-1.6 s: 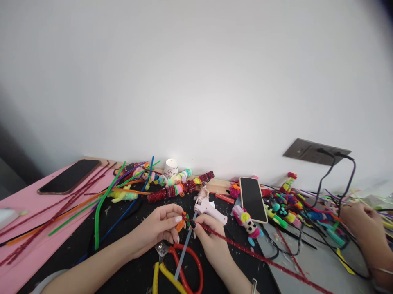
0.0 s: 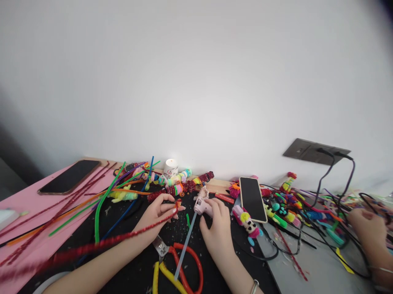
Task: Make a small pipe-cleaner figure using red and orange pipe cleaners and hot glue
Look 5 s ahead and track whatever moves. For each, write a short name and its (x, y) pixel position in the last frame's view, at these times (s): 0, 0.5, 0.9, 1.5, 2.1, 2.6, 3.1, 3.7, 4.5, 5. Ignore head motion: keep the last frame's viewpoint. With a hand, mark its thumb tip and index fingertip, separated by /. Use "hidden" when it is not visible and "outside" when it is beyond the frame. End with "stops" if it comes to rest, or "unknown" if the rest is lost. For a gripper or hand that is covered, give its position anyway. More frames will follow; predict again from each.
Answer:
pale pink hot glue gun: (203, 204) (203, 204) (203, 207) (201, 212) (201, 212) (201, 211) (202, 213) (201, 211) (200, 212) (202, 205)
right hand: (206, 217)/(204, 202) (210, 217)/(209, 202) (202, 217)/(198, 209) (200, 221)/(195, 220) (199, 221)/(193, 215) (200, 219)/(193, 213) (200, 222)/(195, 219) (200, 220)/(193, 215) (199, 220)/(193, 217) (206, 215)/(203, 204)

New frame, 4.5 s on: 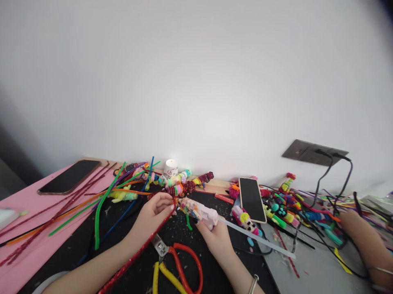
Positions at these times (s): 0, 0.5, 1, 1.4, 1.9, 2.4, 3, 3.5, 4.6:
orange pipe-cleaner figure with long red stem: (175, 203) (175, 203) (180, 209) (183, 213) (183, 213) (184, 214) (184, 214) (185, 216) (186, 220)
left hand: (175, 206)/(172, 201) (174, 205)/(172, 200) (177, 213)/(176, 209) (180, 217)/(179, 210) (181, 218)/(180, 215) (182, 218)/(181, 213) (184, 219)/(181, 217) (187, 219)/(181, 217) (186, 221)/(185, 217)
right hand: (199, 221)/(193, 217) (206, 216)/(203, 204) (190, 232)/(193, 215) (197, 224)/(197, 233) (199, 221)/(199, 231) (200, 223)/(197, 232) (201, 219)/(199, 229) (200, 218)/(199, 228) (198, 221)/(197, 232)

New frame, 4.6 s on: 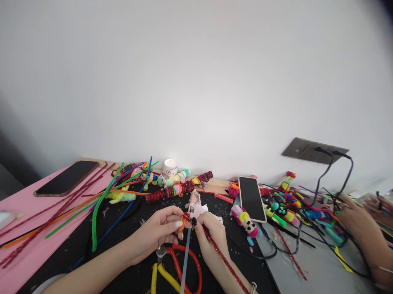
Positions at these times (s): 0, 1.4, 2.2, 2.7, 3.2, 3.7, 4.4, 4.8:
orange pipe-cleaner figure with long red stem: (185, 220) (183, 227) (182, 230) (182, 230) (182, 231) (182, 231) (185, 224) (184, 220)
left hand: (185, 222)/(183, 218) (183, 227)/(183, 221) (182, 227)/(186, 224) (181, 229)/(189, 226) (181, 229)/(189, 228) (183, 230)/(189, 230) (187, 233)/(183, 223) (188, 227)/(182, 220)
right hand: (197, 221)/(196, 233) (194, 228)/(190, 239) (190, 229)/(184, 239) (190, 228)/(185, 219) (190, 226)/(188, 224) (190, 224)/(186, 225) (191, 222)/(187, 220) (192, 223)/(184, 219)

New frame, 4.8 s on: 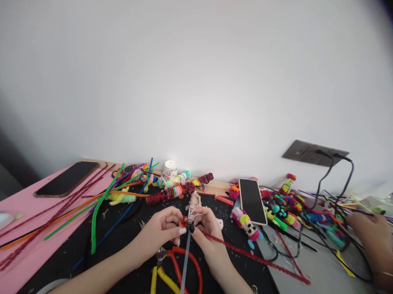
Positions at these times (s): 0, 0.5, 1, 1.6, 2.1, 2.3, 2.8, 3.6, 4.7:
orange pipe-cleaner figure with long red stem: (184, 222) (184, 220) (184, 220) (184, 220) (177, 210) (174, 208) stops
pale pink hot glue gun: (195, 205) (195, 205) (195, 205) (195, 205) (198, 212) (197, 212) (206, 212) (200, 220) (201, 218)
left hand: (188, 229)/(183, 223) (188, 226)/(185, 224) (186, 220)/(184, 221) (185, 221)/(182, 219) (178, 208)/(176, 207) (176, 207)/(173, 205) (172, 205)/(170, 203) stops

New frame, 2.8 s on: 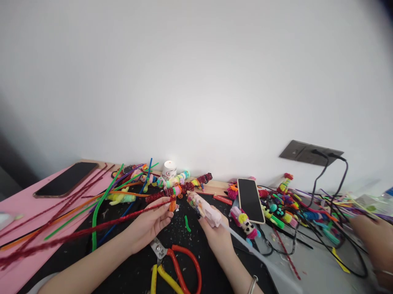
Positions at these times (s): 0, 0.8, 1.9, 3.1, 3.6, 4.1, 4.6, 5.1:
orange pipe-cleaner figure with long red stem: (173, 204) (173, 206) (173, 205) (182, 211) (184, 216) stops
pale pink hot glue gun: (204, 210) (199, 218) (200, 216) (201, 210) stops
left hand: (171, 205)/(170, 202) (171, 209)/(172, 202) (171, 206)/(171, 201) (183, 213)/(178, 212) (185, 224)/(180, 215) (186, 221)/(178, 215) (184, 220)/(177, 215) (185, 219)/(174, 217)
right hand: (203, 218)/(200, 214) (194, 226)/(196, 230) (194, 224)/(194, 222) (189, 236)/(192, 225) (196, 231)/(194, 241) (194, 228)/(194, 241) (191, 224)/(188, 238) (196, 221)/(197, 237)

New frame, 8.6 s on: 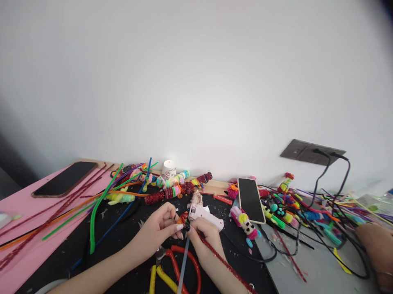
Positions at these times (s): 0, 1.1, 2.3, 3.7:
orange pipe-cleaner figure with long red stem: (182, 220) (182, 219) (183, 220) (174, 204)
left hand: (183, 224)/(174, 221) (184, 225)/(174, 218) (183, 219)/(172, 216) (170, 205)/(168, 200)
right hand: (189, 226)/(189, 241) (188, 226)/(186, 243) (191, 228)/(190, 244) (208, 221)/(205, 205)

